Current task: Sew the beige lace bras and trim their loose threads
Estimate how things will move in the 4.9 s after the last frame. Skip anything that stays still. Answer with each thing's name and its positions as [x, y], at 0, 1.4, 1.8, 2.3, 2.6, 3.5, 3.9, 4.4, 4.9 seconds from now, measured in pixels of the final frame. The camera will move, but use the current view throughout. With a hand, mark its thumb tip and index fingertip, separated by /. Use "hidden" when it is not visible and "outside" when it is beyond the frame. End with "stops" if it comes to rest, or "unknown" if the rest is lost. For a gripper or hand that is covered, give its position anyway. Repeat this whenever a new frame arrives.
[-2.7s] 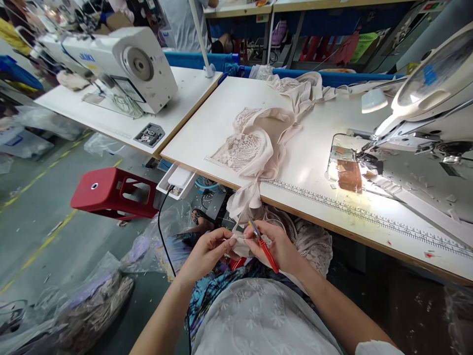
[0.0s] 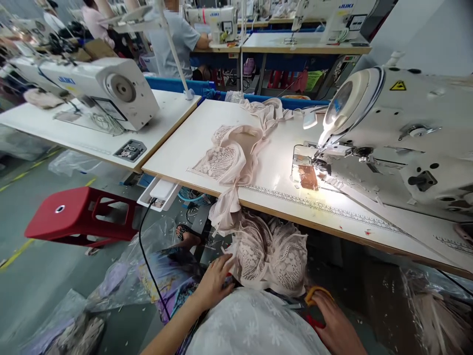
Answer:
red and yellow scissors: [309, 307] [171, 236] [201, 227] [229, 276] [217, 271] [229, 248] [231, 250] [234, 254] [245, 255]
beige lace bra: [229, 163] [147, 255] [204, 238] [206, 244] [202, 254] [210, 245] [208, 246] [208, 250] [215, 240]
beige lace bra: [266, 110] [250, 143] [246, 166] stops
left hand: [234, 276]/[237, 257] [49, 279]/[58, 286] [188, 232]/[195, 231] [193, 254]/[195, 258] [194, 261]/[194, 267] [211, 257]/[210, 272] [214, 258]/[215, 263] [214, 259]/[215, 264] [203, 263]/[205, 263]
right hand: [310, 309]/[305, 297] [167, 246]/[183, 238] [188, 231]/[194, 233] [216, 284]/[226, 286] [204, 277]/[221, 285] [211, 262]/[221, 257] [212, 259]/[221, 257] [216, 261]/[220, 259] [229, 259]/[230, 257]

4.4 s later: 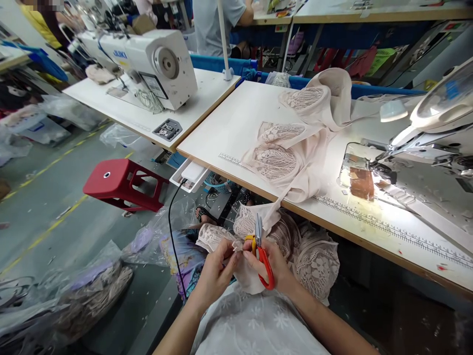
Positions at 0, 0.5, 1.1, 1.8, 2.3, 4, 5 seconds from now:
red and yellow scissors: [260, 251] [274, 256] [280, 254] [289, 251] [261, 254] [275, 242] [277, 239]
beige lace bra: [239, 244] [243, 238] [248, 235] [252, 232] [250, 228] [251, 234] [254, 235]
left hand: [240, 251]/[239, 256] [229, 253]/[230, 253] [231, 254]/[232, 251] [231, 246]/[233, 245] [247, 258]/[258, 244] [238, 225]/[246, 234] [245, 228]/[253, 237]
right hand: [241, 254]/[245, 252] [257, 256]/[257, 254] unknown

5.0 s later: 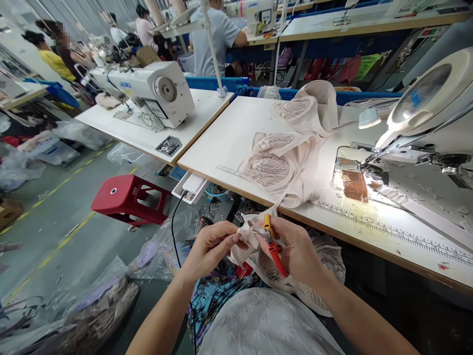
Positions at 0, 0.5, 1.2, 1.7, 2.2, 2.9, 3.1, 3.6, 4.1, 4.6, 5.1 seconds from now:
red and yellow scissors: [272, 245] [268, 239] [263, 248] [267, 243] [271, 244] [253, 242] [246, 245] [302, 266] [336, 329] [287, 228] [266, 208]
beige lace bra: [250, 242] [240, 240] [240, 245] [241, 246] [243, 247] [246, 256] [244, 265] [274, 255] [294, 270] [293, 279] [293, 279]
beige lace bra: [279, 166] [279, 166] [279, 166] [279, 166] [279, 166] [279, 166] [279, 166] [279, 166] [279, 166] [280, 169] [268, 182]
left hand: [240, 235]/[249, 243] [232, 236]/[240, 239] [231, 235]/[236, 241] [230, 241]/[234, 250] [233, 240]/[232, 252] [226, 270]/[233, 281] [220, 262]/[225, 268] [238, 246]/[245, 251] [253, 274]/[261, 260] [263, 221]/[264, 225] [226, 232]/[225, 239]
right hand: [259, 240]/[266, 243] [264, 237]/[272, 241] [262, 243]/[260, 245] [255, 254]/[272, 243] [261, 251]/[282, 240] [247, 247]/[246, 238] [244, 248]/[248, 247] [299, 257]/[298, 251] [336, 328]/[334, 311] [294, 232]/[281, 225] [271, 208]/[271, 210]

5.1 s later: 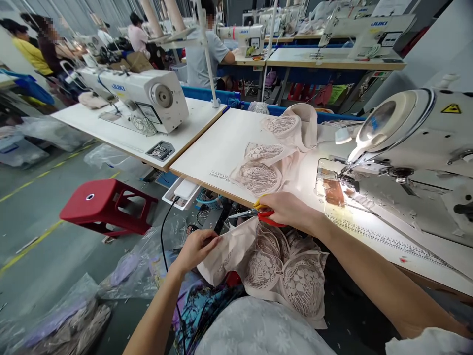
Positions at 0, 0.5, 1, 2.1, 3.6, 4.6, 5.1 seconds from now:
red and yellow scissors: [259, 213] [242, 239] [241, 245] [263, 273] [256, 259] [273, 259] [276, 262]
beige lace bra: [262, 187] [211, 233] [241, 244] [245, 242] [245, 241] [258, 234] [260, 232]
beige lace bra: [293, 127] [291, 145] [293, 159] stops
beige lace bra: hidden [345, 118] [331, 125] stops
left hand: [220, 237]/[218, 245] [146, 278]/[155, 282] [235, 256]/[230, 264] [234, 258]/[236, 247] [236, 257]/[231, 267] [230, 260]/[232, 266] [229, 258]/[231, 257]
right hand: [264, 213]/[264, 214] [245, 243]/[244, 241] [246, 250]/[244, 247] [247, 271]/[248, 263] [239, 264]/[246, 264] [255, 264]/[260, 264] [258, 257]/[263, 259]

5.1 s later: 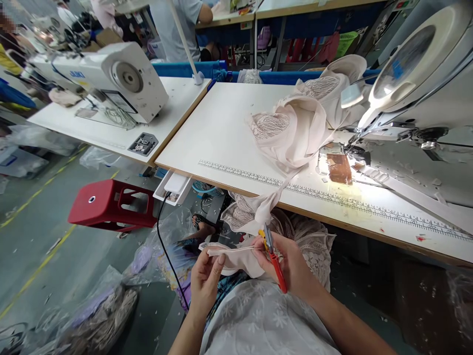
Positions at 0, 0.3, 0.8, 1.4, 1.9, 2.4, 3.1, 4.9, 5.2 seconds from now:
red and yellow scissors: [273, 256] [272, 255] [271, 257] [257, 253] [272, 249] [267, 252] [268, 247] outside [342, 264]
beige lace bra: [244, 235] [244, 235] [243, 230] [246, 230] [247, 231] [245, 230] [243, 235] [290, 270] [290, 270]
beige lace bra: [288, 133] [288, 133] [288, 133] [288, 133] [288, 133] [288, 133] [288, 133] [288, 133] [285, 147]
left hand: [221, 255]/[226, 253] [221, 254]/[224, 252] [218, 253]/[220, 247] [241, 250]/[242, 256] [238, 247]/[243, 251] [234, 244]/[235, 253] [233, 247]/[230, 255] [231, 245]/[234, 242] [268, 226]/[261, 220]
right hand: [252, 252]/[258, 253] [250, 251]/[257, 250] [254, 254]/[253, 245] [247, 253]/[248, 248] [250, 246]/[253, 244] [243, 250]/[253, 245] [256, 256]/[277, 244] [376, 332]/[379, 340] [326, 248]/[320, 240]

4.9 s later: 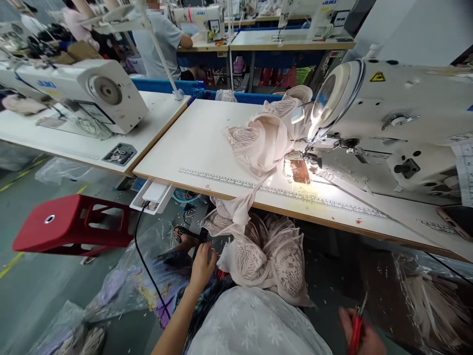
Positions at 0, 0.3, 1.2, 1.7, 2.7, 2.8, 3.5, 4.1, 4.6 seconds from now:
red and yellow scissors: [358, 325] [304, 247] [226, 205] [194, 220] [250, 240] [253, 239] [241, 241] [240, 242] [252, 232]
beige lace bra: [257, 148] [256, 154] [178, 218] [131, 229] [202, 209] [203, 209] [201, 209] [200, 210] [210, 201]
beige lace bra: [290, 106] [290, 106] [261, 108] [239, 124] stops
left hand: [214, 250]/[217, 247] [248, 226]/[241, 222] [154, 248]/[166, 256] [155, 251]/[164, 256] [224, 239]/[223, 248] [222, 238]/[224, 242] [219, 237]/[221, 236] [220, 236]/[221, 240] [213, 239]/[214, 242]
right hand: [338, 307]/[342, 315] [292, 236]/[287, 230] [228, 199]/[229, 203] [186, 225]/[190, 223] [237, 247]/[259, 246] [238, 241]/[254, 243] [227, 245]/[232, 244] [229, 244]/[232, 243] [234, 239]/[241, 238]

